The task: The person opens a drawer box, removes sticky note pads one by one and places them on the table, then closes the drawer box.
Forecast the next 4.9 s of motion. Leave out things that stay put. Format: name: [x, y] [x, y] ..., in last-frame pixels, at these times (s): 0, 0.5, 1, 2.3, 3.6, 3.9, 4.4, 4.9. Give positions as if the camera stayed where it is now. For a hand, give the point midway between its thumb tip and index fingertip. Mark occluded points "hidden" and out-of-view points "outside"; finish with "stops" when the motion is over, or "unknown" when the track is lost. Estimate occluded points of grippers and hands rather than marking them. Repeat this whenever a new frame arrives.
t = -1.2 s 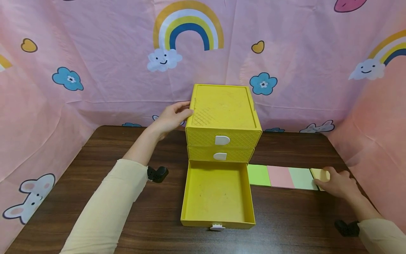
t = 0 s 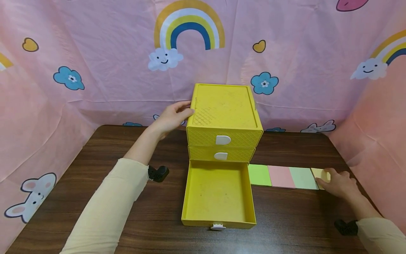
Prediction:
right hand: [315, 174] [314, 174] [314, 175] [275, 172] [230, 212] [219, 226] [209, 230] [209, 228]

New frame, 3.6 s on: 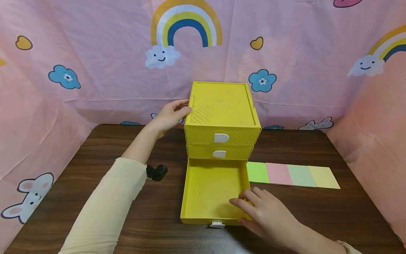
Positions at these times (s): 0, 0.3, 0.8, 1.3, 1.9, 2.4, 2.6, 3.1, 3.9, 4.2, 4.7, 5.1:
yellow plastic drawer: [218, 193] [218, 193] [217, 193] [217, 193] [218, 192] [218, 190] [219, 189] [219, 184] [218, 175] [218, 172] [217, 168] [217, 166]
right hand: [228, 210] [217, 224] [208, 228] [208, 226] [207, 227] [208, 222] [209, 219] [211, 207] [212, 187] [213, 180] [211, 171] [211, 167]

